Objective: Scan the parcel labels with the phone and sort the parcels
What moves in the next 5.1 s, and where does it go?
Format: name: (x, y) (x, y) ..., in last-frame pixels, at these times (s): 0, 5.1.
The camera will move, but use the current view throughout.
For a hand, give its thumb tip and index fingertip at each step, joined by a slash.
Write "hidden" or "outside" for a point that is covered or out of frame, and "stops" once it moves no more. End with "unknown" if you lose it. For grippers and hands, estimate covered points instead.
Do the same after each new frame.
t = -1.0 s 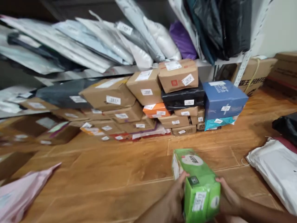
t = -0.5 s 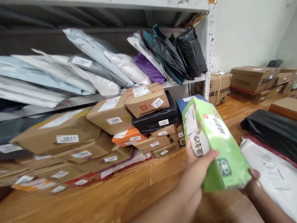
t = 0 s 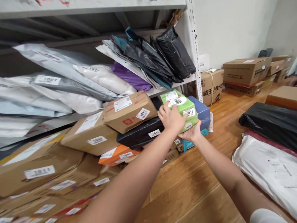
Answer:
green carton: (181, 110) (172, 111)
right hand: (196, 119)/(181, 118) (203, 103)/(209, 98)

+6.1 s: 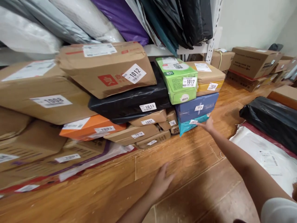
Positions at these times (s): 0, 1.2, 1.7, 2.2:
right hand: (195, 120)/(209, 112) (195, 125)/(202, 120) (193, 194)/(197, 189) outside

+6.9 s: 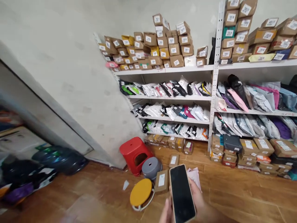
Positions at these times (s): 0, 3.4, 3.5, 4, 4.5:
smartphone: (182, 194) (161, 184) (164, 185) stops
right hand: (185, 175)/(177, 185) (160, 199)/(166, 178) (165, 191)/(171, 174) (164, 192)/(165, 184) (166, 196)/(166, 182)

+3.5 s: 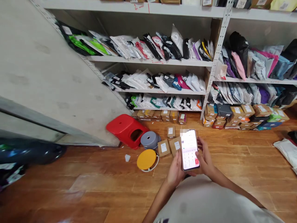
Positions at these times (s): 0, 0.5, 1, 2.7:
smartphone: (190, 149) (190, 150) (190, 150) (197, 149)
left hand: (180, 150)/(188, 144) (181, 151)/(191, 146) (185, 165)/(187, 143) (193, 159)/(195, 148)
right hand: (195, 153)/(194, 140) (192, 154)/(189, 149) (195, 157)/(189, 147) (209, 141)/(188, 141)

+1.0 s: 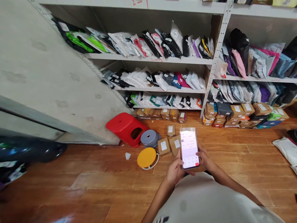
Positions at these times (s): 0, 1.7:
smartphone: (189, 148) (197, 147)
left hand: (184, 163)/(187, 141) (192, 157)/(195, 147)
right hand: (195, 155)/(189, 146) (209, 140)/(188, 140)

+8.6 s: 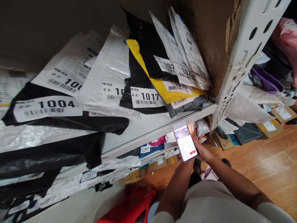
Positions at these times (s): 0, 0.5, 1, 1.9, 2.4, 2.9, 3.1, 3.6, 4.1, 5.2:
smartphone: hidden (188, 145) (203, 148) (210, 151) (192, 134) (192, 133) (192, 133) (193, 133) (196, 137) (193, 139)

